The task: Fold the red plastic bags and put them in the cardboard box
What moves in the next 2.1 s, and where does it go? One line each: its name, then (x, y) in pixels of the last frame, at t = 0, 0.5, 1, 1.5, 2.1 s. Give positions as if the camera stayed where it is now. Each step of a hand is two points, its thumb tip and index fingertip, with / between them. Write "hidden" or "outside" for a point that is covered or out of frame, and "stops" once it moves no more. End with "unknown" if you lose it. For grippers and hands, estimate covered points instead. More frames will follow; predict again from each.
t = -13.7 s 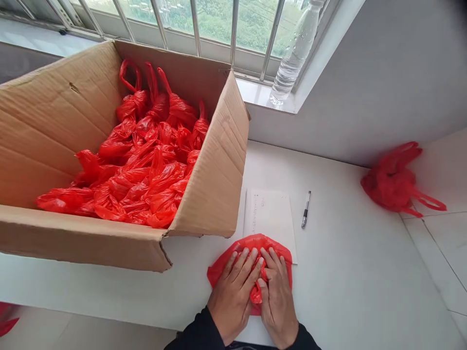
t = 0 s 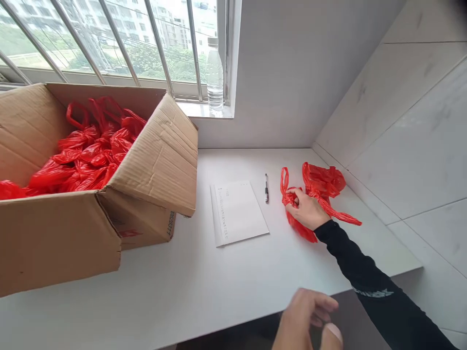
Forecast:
red plastic bag: (299, 214) (258, 246) (241, 250) (245, 248) (252, 244)
left hand: (338, 324)/(337, 307) (258, 258)/(258, 252) (217, 251)/(219, 251) (228, 246)/(231, 247) (211, 234)/(208, 225)
right hand: (289, 206)/(288, 196) (268, 244)/(265, 238) (280, 234)/(282, 234) (274, 234)/(273, 235) (301, 217)/(300, 232)

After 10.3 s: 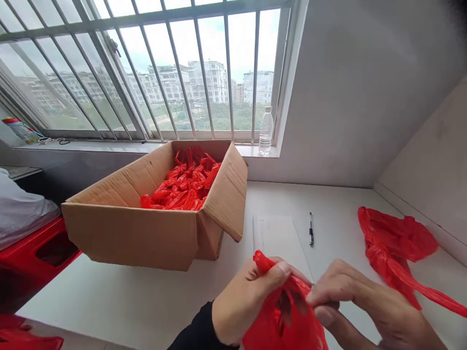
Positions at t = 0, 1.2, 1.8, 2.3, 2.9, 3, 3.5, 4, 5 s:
red plastic bag: (283, 319) (289, 304) (296, 298) (291, 291) (282, 304) (284, 307) (287, 308) (277, 303) (277, 304)
left hand: (290, 258)/(306, 289) (277, 271)/(279, 267) (275, 290)/(288, 268) (260, 279)/(268, 259) (249, 296)/(249, 265) (254, 295)/(259, 267) (247, 295)/(258, 272) (274, 324)/(279, 290) (275, 324)/(280, 289)
right hand: (315, 311)/(312, 310) (289, 273)/(282, 278) (311, 266)/(310, 269) (319, 271)/(321, 270) (320, 268)/(308, 256) (310, 274)/(297, 269) (328, 284)/(308, 286) (280, 320)/(274, 284) (280, 320)/(273, 285)

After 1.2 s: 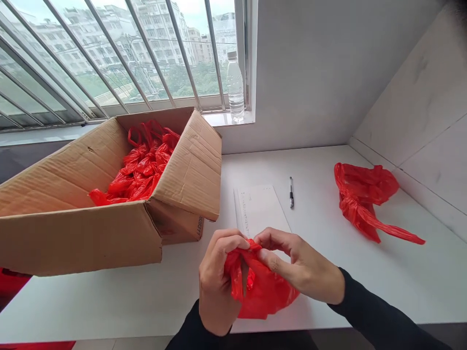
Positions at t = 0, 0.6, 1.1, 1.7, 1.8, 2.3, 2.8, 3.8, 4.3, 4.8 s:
red plastic bag: (260, 284) (268, 277) (262, 270) (259, 278) (260, 281) (263, 281) (258, 272) stops
left hand: (249, 252)/(249, 249) (247, 272)/(259, 247) (231, 264)/(239, 240) (224, 280)/(223, 248) (229, 277)/(234, 248) (224, 277)/(234, 253) (256, 290)/(259, 261) stops
right hand: (260, 252)/(255, 257) (283, 240)/(282, 243) (291, 244)/(293, 242) (294, 236)/(284, 225) (285, 243)/(274, 239) (301, 250)/(283, 256) (261, 287)/(253, 257) stops

